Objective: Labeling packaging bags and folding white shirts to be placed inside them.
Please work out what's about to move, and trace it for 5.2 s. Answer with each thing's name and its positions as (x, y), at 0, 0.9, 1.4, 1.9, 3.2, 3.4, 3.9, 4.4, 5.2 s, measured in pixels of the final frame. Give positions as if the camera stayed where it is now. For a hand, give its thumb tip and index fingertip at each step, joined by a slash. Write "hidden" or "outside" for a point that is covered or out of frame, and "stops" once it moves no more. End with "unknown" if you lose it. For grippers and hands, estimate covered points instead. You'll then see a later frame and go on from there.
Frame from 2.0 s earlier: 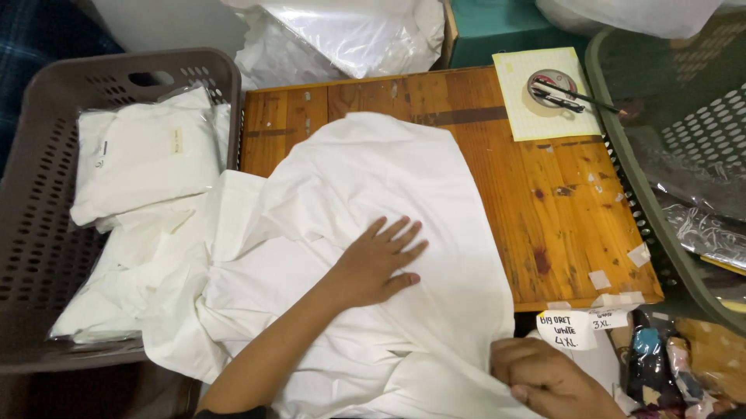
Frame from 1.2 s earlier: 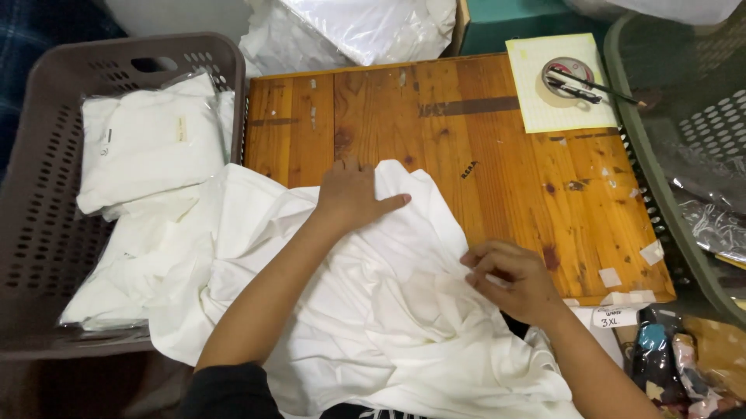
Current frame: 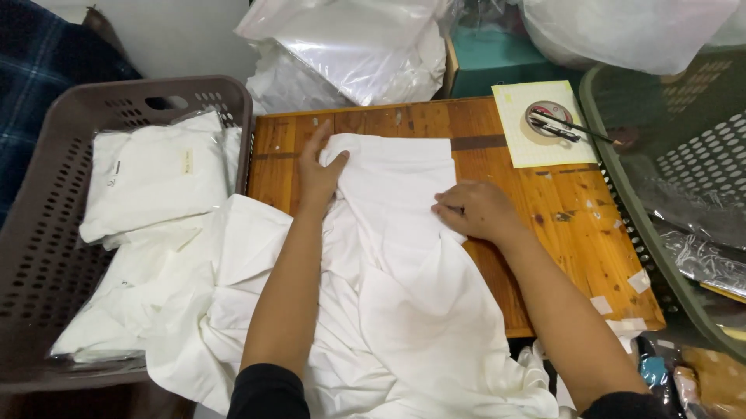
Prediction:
large white T-shirt: (367, 291) (371, 292) (371, 295) (372, 292) (377, 285) (379, 247) (393, 222) (396, 233) (387, 223)
left hand: (347, 153)/(328, 121) (421, 222)/(402, 171) (423, 225)/(403, 171) (422, 226)/(432, 197) (359, 145)/(349, 144) (357, 73)/(340, 85) (378, 197)/(351, 179) (295, 213)/(302, 212) (308, 146)/(291, 123)
right hand: (435, 207)/(441, 208) (473, 159)/(464, 154) (490, 157)/(474, 145) (463, 177)/(451, 170) (482, 154)/(481, 157) (495, 82)/(486, 85) (467, 157)/(470, 140) (527, 213)/(548, 227) (497, 126)/(499, 114)

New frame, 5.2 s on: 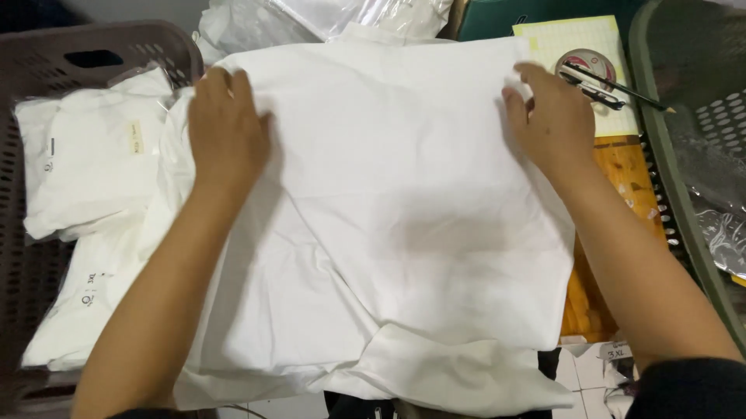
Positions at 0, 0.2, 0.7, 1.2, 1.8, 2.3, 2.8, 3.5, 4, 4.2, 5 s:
large white T-shirt: (373, 221) (359, 217) (352, 230) (338, 211) (351, 235) (363, 246) (351, 220) (341, 212) (334, 224) (325, 220) (321, 241)
left hand: (270, 122)/(244, 94) (339, 245)/(315, 219) (331, 229)/(324, 233) (377, 249)/(357, 220) (361, 360)/(372, 329) (384, 404)/(404, 405) (326, 290)/(325, 275) (310, 304)/(268, 288) (355, 298)/(370, 280) (316, 289)/(332, 256) (421, 338)/(416, 308)
right hand: (514, 96)/(517, 77) (501, 199)/(507, 181) (527, 197)/(521, 189) (480, 208)/(481, 164) (555, 401)/(527, 400) outside (564, 249)/(579, 206) (497, 254)/(496, 245) (451, 326)/(443, 266) (467, 276)/(466, 256) (425, 320)/(411, 293)

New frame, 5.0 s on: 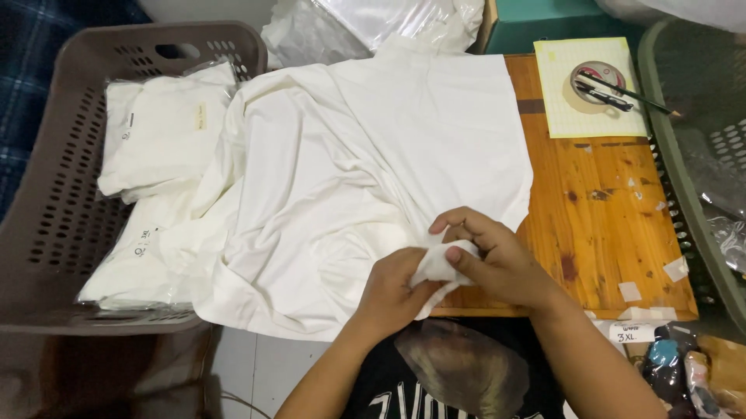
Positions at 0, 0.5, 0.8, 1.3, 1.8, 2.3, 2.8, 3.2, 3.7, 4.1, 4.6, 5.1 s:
large white T-shirt: (361, 186) (356, 183) (354, 183) (356, 183) (356, 183) (358, 181) (362, 201) (393, 211) (402, 212) (400, 215) (419, 208) (427, 202)
left hand: (441, 281)/(438, 256) (358, 219)/(386, 208) (353, 221)/(391, 207) (317, 226)/(353, 204) (325, 223)/(362, 208) (326, 221)/(360, 206) (470, 364)/(478, 303) (291, 279)/(271, 249) (322, 309)/(303, 261) (192, 340)/(205, 291) (245, 295)/(256, 268) (224, 198)/(245, 203)
right hand: (447, 251)/(435, 234) (474, 223)/(473, 215) (482, 200)/(475, 188) (501, 206)/(492, 195) (522, 177)/(508, 175) (513, 175)/(498, 178) (465, 298)/(450, 277) (693, 216)/(702, 202) (469, 362)/(444, 303) (518, 300)/(507, 280) unknown

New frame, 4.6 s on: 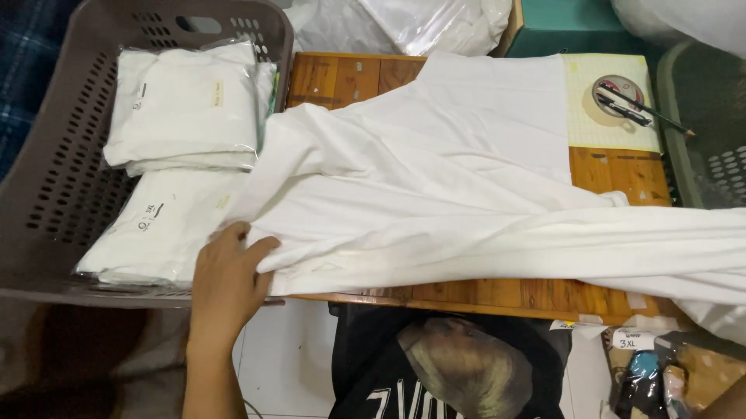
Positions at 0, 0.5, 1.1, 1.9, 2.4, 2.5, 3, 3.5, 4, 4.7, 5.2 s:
large white T-shirt: (443, 198) (450, 194) (457, 197) (434, 192) (446, 194) (448, 199) (487, 189) (513, 184) (524, 191) (528, 192) (499, 201)
left hand: (262, 271)/(276, 244) (252, 169)/(271, 176) (275, 192)/(275, 186) (309, 204)/(311, 224) (382, 302)/(396, 293) (421, 316)/(427, 311) (364, 245)/(356, 235) (475, 248)/(450, 266) (456, 276)/(461, 252) (386, 213)/(397, 191) (224, 244)/(198, 229)

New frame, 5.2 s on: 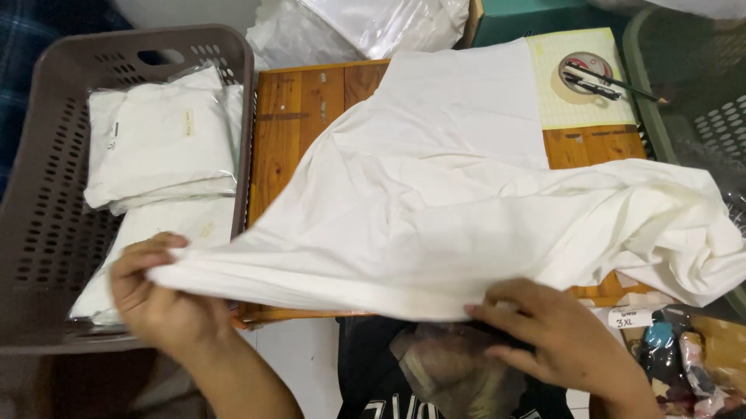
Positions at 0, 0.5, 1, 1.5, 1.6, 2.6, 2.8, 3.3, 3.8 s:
large white T-shirt: (466, 198) (453, 196) (448, 208) (425, 213) (425, 215) (406, 168) (371, 109) (385, 137) (385, 183)
left hand: (193, 278)/(163, 267) (83, 215)/(121, 208) (273, 247)/(277, 221) (183, 314)/(234, 308) (172, 317)/(225, 308) (152, 83)/(143, 63) outside (262, 181)/(230, 142) (216, 341)/(270, 295)
right hand: (490, 349)/(469, 308) (531, 284)/(517, 254) (391, 311)/(396, 297) (399, 206)/(397, 188) (406, 181)/(406, 166) unknown

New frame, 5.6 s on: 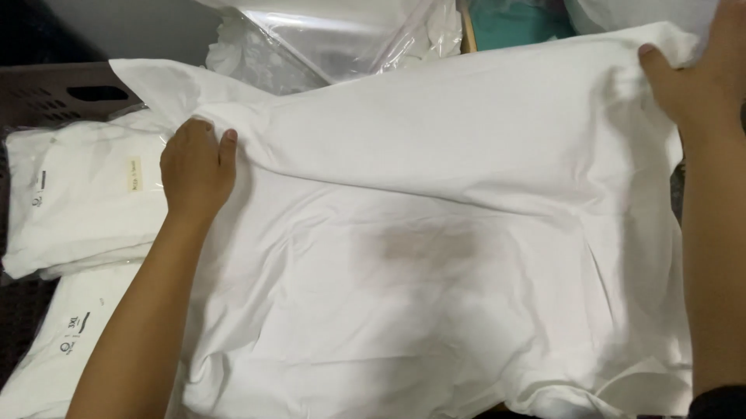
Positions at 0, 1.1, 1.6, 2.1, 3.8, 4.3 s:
large white T-shirt: (431, 221) (403, 299) (417, 263) (438, 282) (443, 291) (443, 276)
left hand: (227, 137)/(208, 134) (112, 403)/(85, 367) (60, 403)/(44, 383) outside outside outside
right hand: (655, 47)/(732, 1) (645, 416)/(636, 375) unknown

